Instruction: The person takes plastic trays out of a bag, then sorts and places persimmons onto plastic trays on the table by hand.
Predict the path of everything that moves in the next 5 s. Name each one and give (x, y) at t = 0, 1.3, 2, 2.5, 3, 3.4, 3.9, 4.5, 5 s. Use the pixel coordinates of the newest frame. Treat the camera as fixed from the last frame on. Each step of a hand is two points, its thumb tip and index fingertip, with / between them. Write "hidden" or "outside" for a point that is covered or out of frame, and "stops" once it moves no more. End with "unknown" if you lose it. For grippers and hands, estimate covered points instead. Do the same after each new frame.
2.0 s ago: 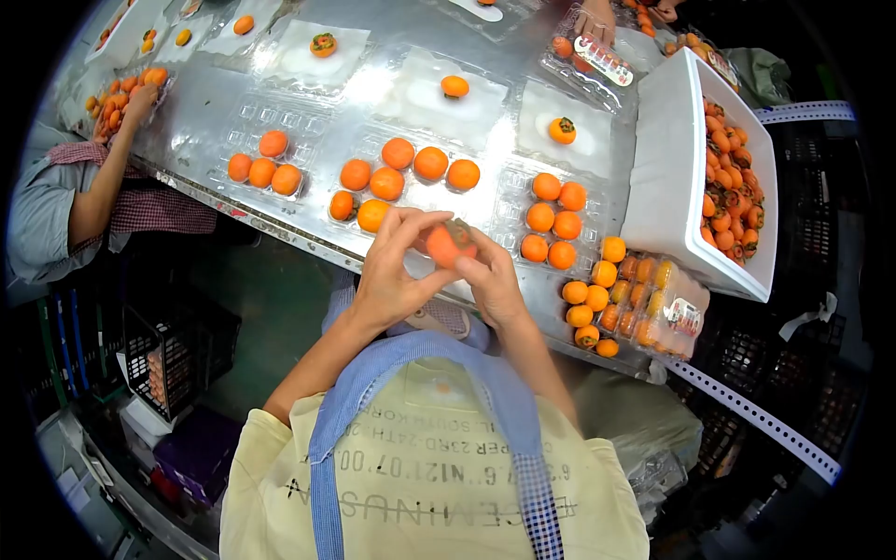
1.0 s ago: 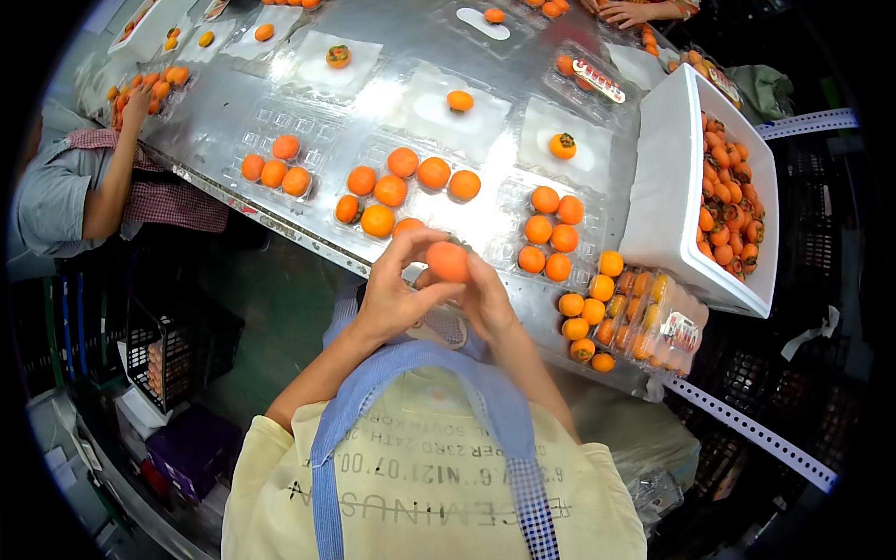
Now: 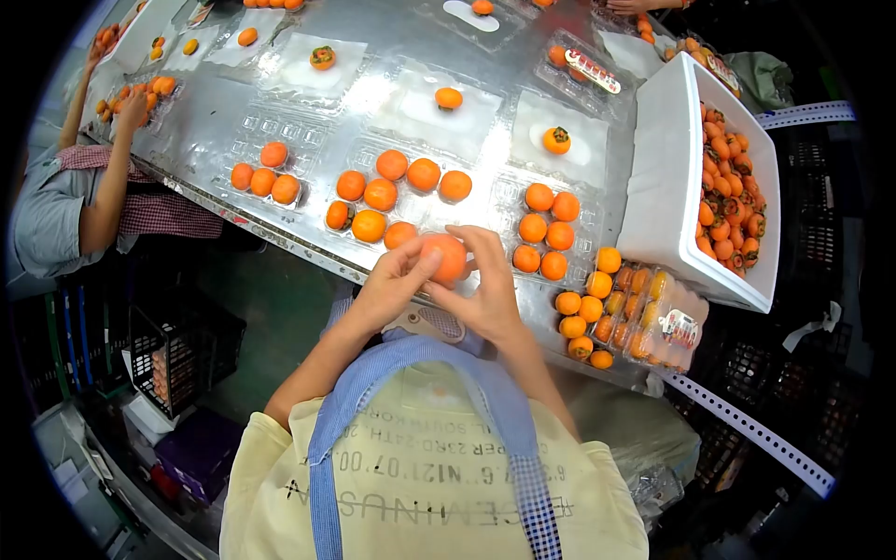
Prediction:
red-orange persimmon: (442, 258) (435, 259) (297, 198) (304, 171) (306, 166) (300, 166) (282, 180) (280, 192) (312, 169)
left hand: (433, 251)/(447, 246) (437, 262)/(442, 236) (293, 183)/(300, 193) (306, 150)/(310, 158) (312, 144)/(316, 152) (311, 141)/(314, 151) (294, 146)/(310, 159) (273, 155)/(310, 161) (305, 157)/(326, 156)
right hand: (433, 280)/(454, 232) (422, 284)/(438, 239) (296, 215)/(304, 171) (311, 170)/(307, 155) (313, 157)/(306, 148) (304, 158)/(296, 147) (275, 187)/(273, 164) (270, 210)/(285, 171) (296, 182)/(309, 140)

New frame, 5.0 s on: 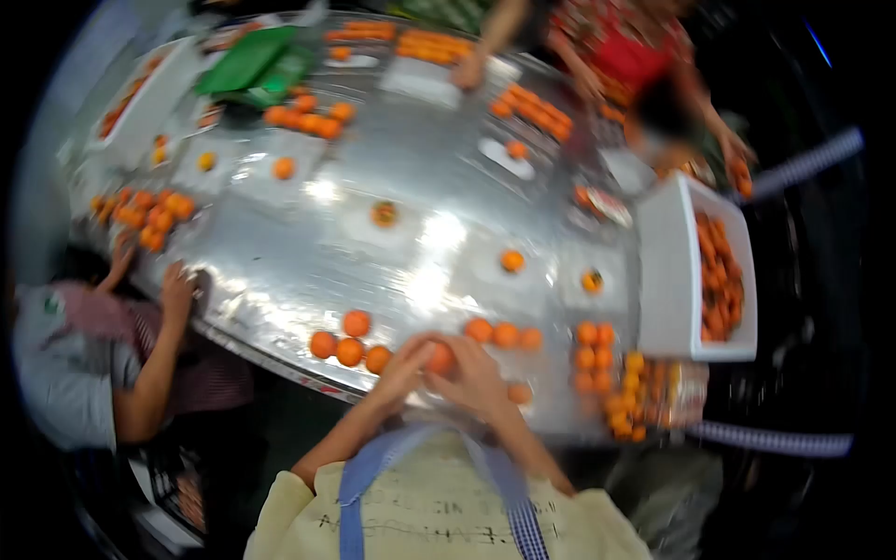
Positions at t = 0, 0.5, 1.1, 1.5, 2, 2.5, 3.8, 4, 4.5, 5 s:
red-orange persimmon: (438, 358) (434, 375) (441, 374) (437, 371) (437, 369) (442, 370) (438, 370) (439, 371) (443, 373) (454, 393)
left hand: (425, 346)/(435, 337) (435, 351)/(447, 353) (444, 349)/(455, 353) (438, 346)/(449, 350) (439, 344)/(448, 347) (444, 346)/(452, 348) (442, 346)/(450, 347) (443, 347)/(452, 349) (447, 351)/(454, 352) (457, 372)/(463, 372)
right hand: (431, 374)/(440, 337) (536, 381)/(550, 366) (630, 416)/(640, 414) (635, 390)/(643, 377) (626, 392)/(638, 374) (634, 385)/(666, 379) (635, 388)/(654, 378) (633, 387)/(650, 374) (625, 395)/(630, 388) (630, 402)/(634, 392)

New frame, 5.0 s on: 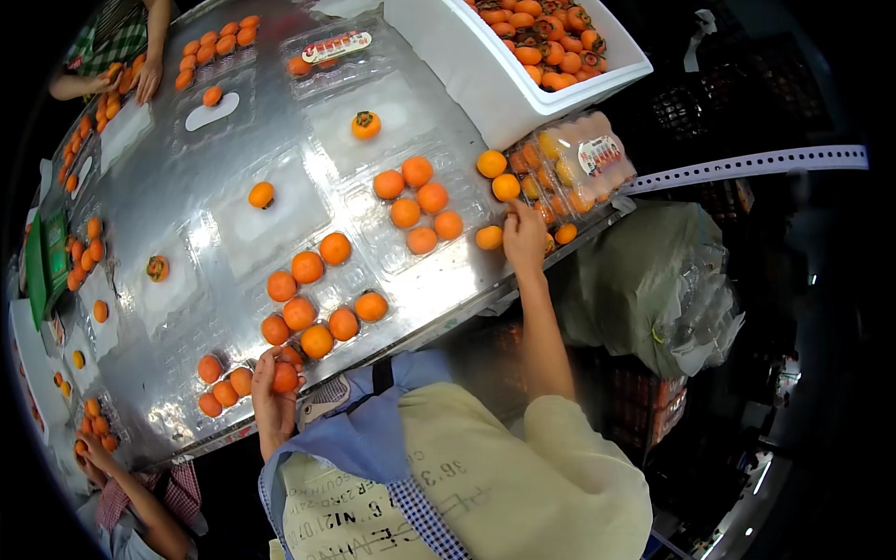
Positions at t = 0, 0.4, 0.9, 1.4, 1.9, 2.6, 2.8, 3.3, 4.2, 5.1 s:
red-orange persimmon: (283, 377) (329, 381) (375, 352) (382, 347) (385, 350) (390, 346) (388, 346) (408, 321) (439, 291) hidden
yellow persimmon: (489, 238) (489, 238) (489, 238) (489, 238) (489, 238) (489, 238) (489, 238) (489, 238) (498, 236) (454, 258)
yellow persimmon: (516, 242) (516, 242) (517, 244) (524, 241) (525, 235) (515, 253) (518, 245) (520, 240) hidden (533, 231)
left hand: (264, 359)/(277, 349) (308, 359)/(324, 351) (357, 328)/(371, 322) (363, 324)/(375, 317) (366, 326)/(378, 320) (372, 322)/(382, 317) (372, 322)/(382, 316) (428, 320)/(413, 304) (444, 303)/(435, 269) (444, 256)/(458, 242)
right hand: (513, 216)/(510, 202) (554, 237)/(553, 228) (516, 248)/(530, 226) (539, 232)/(517, 223) (517, 255)/(519, 213) (512, 265)/(513, 236) (513, 253)/(522, 225) (503, 239)/(513, 214) (498, 244)/(498, 223) (503, 231)/(495, 233)

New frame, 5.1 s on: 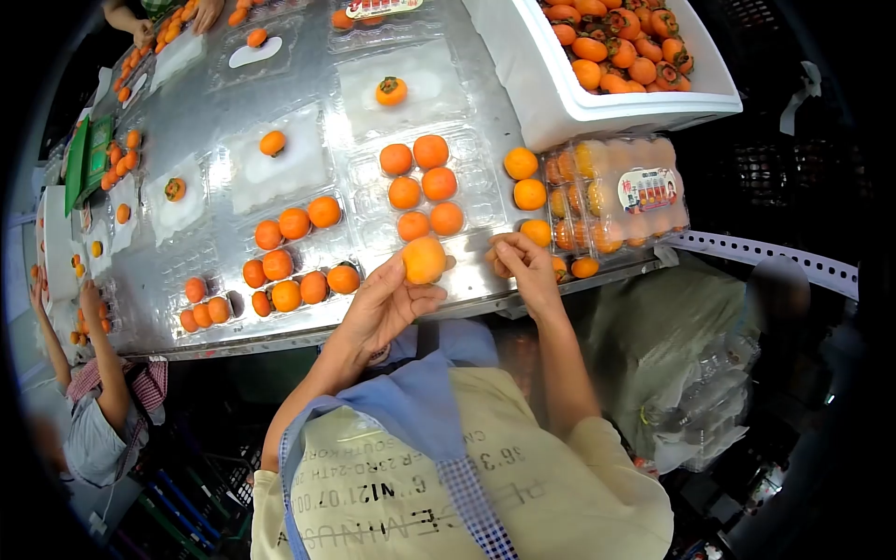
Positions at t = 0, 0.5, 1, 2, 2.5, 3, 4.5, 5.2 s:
yellow persimmon: (529, 195) (529, 195) (529, 195) (529, 195) (529, 195) (524, 201) (500, 224) (518, 241)
yellow persimmon: (535, 232) (535, 232) (533, 234) (438, 278) (434, 275) (463, 283) (458, 293) (458, 293)
yellow persimmon: (423, 260) (408, 263) (406, 299) (410, 318) (412, 315) hidden (417, 281) (403, 305)
yellow persimmon: (501, 263) (491, 258) (481, 253) stops
left hand: (396, 258)/(429, 244) (390, 252)/(414, 239) (407, 268)/(424, 278) (412, 258)/(445, 286) (407, 260)/(441, 277) (467, 295)/(469, 261) (459, 273)/(452, 232) (435, 290)/(440, 274)
right hand: (498, 245)/(490, 243) (486, 256)/(479, 248) (533, 245)/(542, 215) (435, 310)/(441, 250) (431, 303)/(445, 254) (517, 215)/(534, 187) (492, 248)/(513, 209) (511, 178)/(521, 147)

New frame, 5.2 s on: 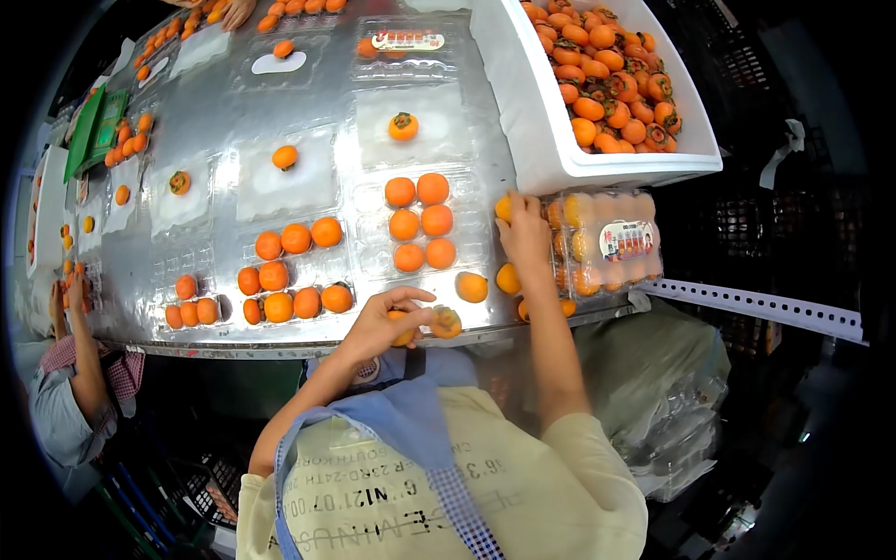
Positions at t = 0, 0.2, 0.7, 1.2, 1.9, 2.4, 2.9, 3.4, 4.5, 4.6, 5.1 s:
yellow persimmon: (508, 209) (500, 229) (439, 279) (430, 288) (413, 273) (373, 246) (371, 253) (352, 277) (357, 276) (358, 282) (435, 267)
yellow persimmon: (398, 328) (400, 322) (406, 321) (403, 325) (396, 314) (386, 287) (428, 286) (433, 298) (407, 304) (407, 299) (445, 284)
left hand: (429, 316)/(433, 302) (426, 305)/(433, 291) (420, 288)/(430, 260) (414, 286)/(429, 273) (385, 259)/(418, 272) (348, 249)/(392, 241) (337, 245)/(373, 236) (330, 275)/(352, 255) (334, 264)/(361, 263) (335, 273)/(359, 269) (333, 316)/(327, 277)
right hand: (503, 221)/(516, 194) (492, 249)/(519, 208) (435, 306)/(444, 253) (419, 291)/(419, 263) (425, 272)/(419, 245) (388, 308)/(392, 264) (420, 309)/(419, 265) (423, 304)/(419, 283) (396, 307)/(396, 287) (389, 311)/(394, 283) (412, 288)/(436, 255)

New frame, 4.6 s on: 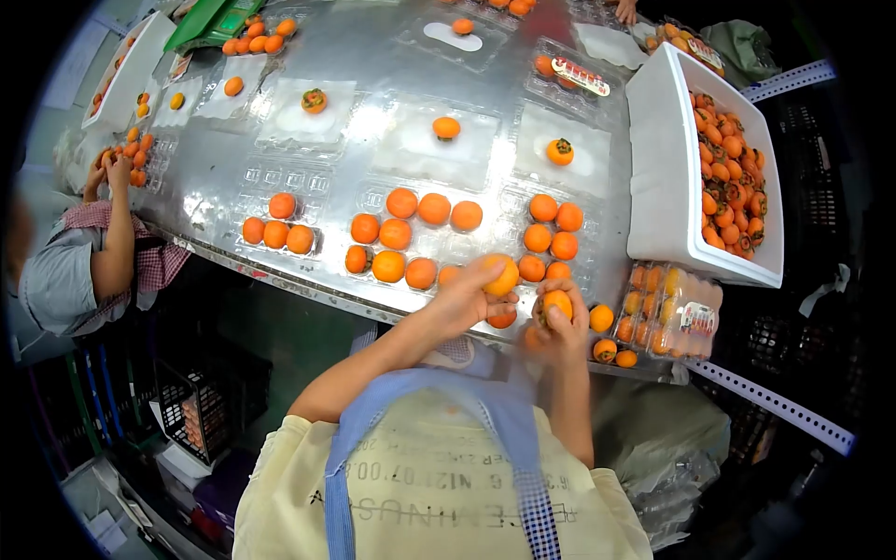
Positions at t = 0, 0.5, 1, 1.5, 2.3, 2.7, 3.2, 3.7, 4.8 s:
yellow persimmon: (498, 274) (556, 287) (616, 266) stops
large yellow-orange persimmon: (388, 266) (388, 266) (388, 266) (389, 266) (342, 205) (322, 141) (330, 57) (343, 23) (340, 16)
left hand: (497, 260)/(511, 264) (476, 298)/(474, 258) (392, 277)/(379, 249) (394, 286)/(388, 252) (325, 194)/(351, 179) (288, 123)/(338, 120) (301, 48)/(326, 41) (325, 13)/(339, 9) (323, 10)/(340, 9)
right hand: (538, 312)/(545, 288) (541, 297)/(568, 277) (604, 268)/(628, 257) (613, 266)/(628, 253) (583, 264)/(583, 250) (559, 261)/(557, 250) (537, 250)/(536, 243) (539, 254)/(540, 248) (534, 253)/(531, 249)

